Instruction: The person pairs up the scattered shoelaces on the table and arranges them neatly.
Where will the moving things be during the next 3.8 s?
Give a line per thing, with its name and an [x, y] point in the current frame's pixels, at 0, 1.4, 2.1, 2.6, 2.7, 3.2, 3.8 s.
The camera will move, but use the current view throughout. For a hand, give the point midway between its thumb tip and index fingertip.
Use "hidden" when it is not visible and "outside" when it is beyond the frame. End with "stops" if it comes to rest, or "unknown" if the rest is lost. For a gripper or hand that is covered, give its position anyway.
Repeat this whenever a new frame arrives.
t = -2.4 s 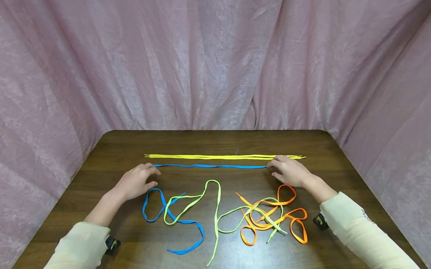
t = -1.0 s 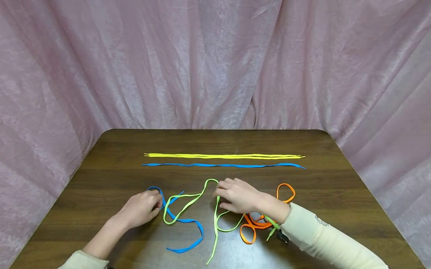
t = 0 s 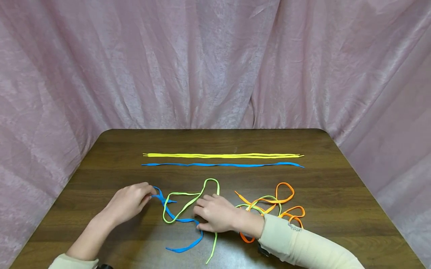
blue shoelace: [166, 208] [165, 208] [172, 203] [184, 198] [186, 198] [195, 192] [212, 188]
left hand: [152, 196] [118, 193] [113, 197] [117, 197] [118, 197] [122, 194] [126, 191]
right hand: [195, 221] [213, 208] [238, 202] [256, 197] [261, 197] [282, 188] [303, 183]

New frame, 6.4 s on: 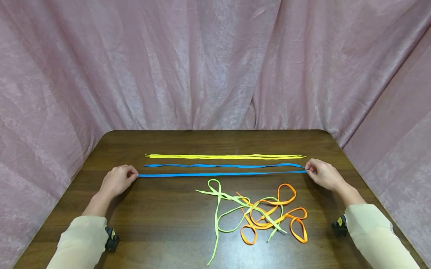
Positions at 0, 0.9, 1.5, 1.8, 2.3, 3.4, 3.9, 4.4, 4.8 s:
left hand: [136, 175] [140, 168] [142, 166] [142, 166] [143, 166] [161, 170] [184, 177] [201, 187] [206, 192]
right hand: [305, 171] [302, 167] [301, 166] [300, 166] [297, 167] [285, 168] [270, 173] [258, 181] [248, 187]

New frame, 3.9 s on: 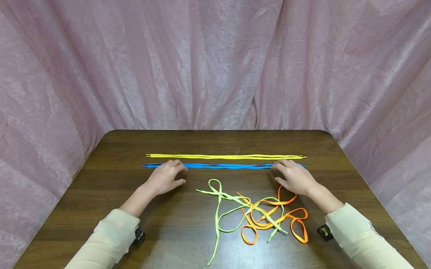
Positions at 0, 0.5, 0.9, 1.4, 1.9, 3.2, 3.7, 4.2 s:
light green shoelace: [211, 179] [211, 179] [211, 179] [215, 180] [215, 180] [212, 177] [210, 175] [200, 198]
left hand: [185, 176] [202, 187] [207, 192] [205, 192] [204, 189] [183, 181] [178, 180] [165, 176]
right hand: [271, 173] [258, 181] [249, 187] [239, 196] [230, 207] [214, 234] [212, 228] [221, 203]

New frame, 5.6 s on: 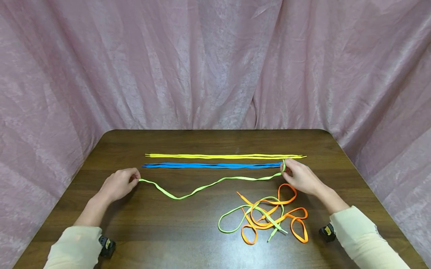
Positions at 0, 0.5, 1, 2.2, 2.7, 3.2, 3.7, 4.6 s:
light green shoelace: [212, 184] [219, 179] [220, 178] stops
left hand: [136, 179] [133, 179] [134, 178] [137, 175] [139, 174] [138, 174] [140, 174] [152, 176]
right hand: [280, 172] [291, 173] [299, 174] [304, 176] [305, 176] [303, 176] [301, 177] [294, 177]

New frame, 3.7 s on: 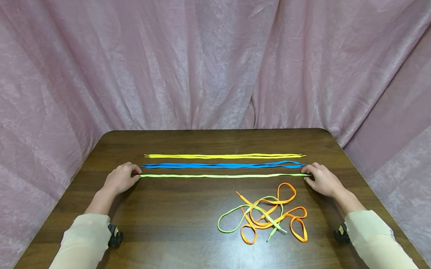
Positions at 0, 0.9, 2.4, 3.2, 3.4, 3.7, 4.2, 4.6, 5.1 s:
light green shoelace: [242, 205] [242, 205] [243, 205] [246, 208] [248, 208] [249, 208] [252, 207] [256, 207] [259, 204]
left hand: [139, 175] [151, 176] [184, 189] [209, 193] [219, 196] [234, 200] [252, 205] [255, 207] [251, 206]
right hand: [301, 176] [294, 176] [266, 219] [269, 202] [269, 199] [269, 194] [271, 192] [272, 192] [275, 191]

